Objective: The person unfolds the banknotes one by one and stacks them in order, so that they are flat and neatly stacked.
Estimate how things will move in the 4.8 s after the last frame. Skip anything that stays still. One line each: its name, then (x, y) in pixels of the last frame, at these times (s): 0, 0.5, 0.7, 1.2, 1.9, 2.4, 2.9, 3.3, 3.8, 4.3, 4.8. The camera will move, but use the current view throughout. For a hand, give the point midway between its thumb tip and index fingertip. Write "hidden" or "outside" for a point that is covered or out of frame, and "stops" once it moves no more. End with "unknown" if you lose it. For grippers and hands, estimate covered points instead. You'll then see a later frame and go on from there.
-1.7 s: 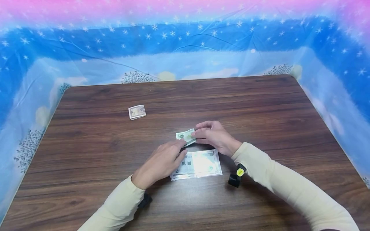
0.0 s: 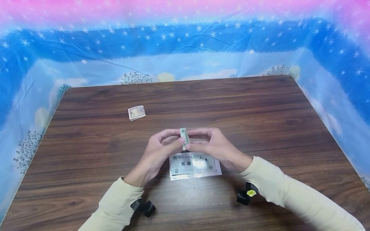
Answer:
green banknote: (184, 138) (190, 145) (191, 147) (193, 161) stops
small brown banknote: (137, 113) (137, 113) (137, 113) (137, 113) (137, 113) (143, 112) (172, 121) (176, 121) (184, 122) stops
left hand: (180, 136) (171, 142) (172, 145) (175, 156) (151, 128) (145, 123) (171, 129) (176, 132) (179, 129) (174, 122) (180, 125)
right hand: (184, 138) (198, 140) (200, 144) (202, 155) (201, 136) (189, 121) (184, 121) (183, 121) (186, 121) (186, 122) (178, 127)

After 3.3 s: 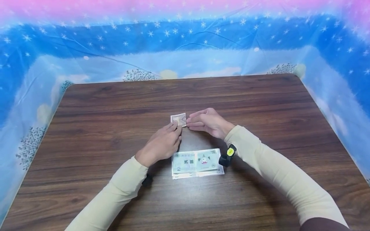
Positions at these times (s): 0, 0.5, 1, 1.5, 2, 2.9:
small brown banknote: (179, 120) (187, 121) (186, 122) (186, 121) (190, 128) (195, 160)
left hand: (178, 130) (182, 127) (177, 121) (183, 124) (177, 129) (181, 156)
right hand: (186, 120) (189, 119) (188, 121) (181, 125) (193, 127) (201, 154)

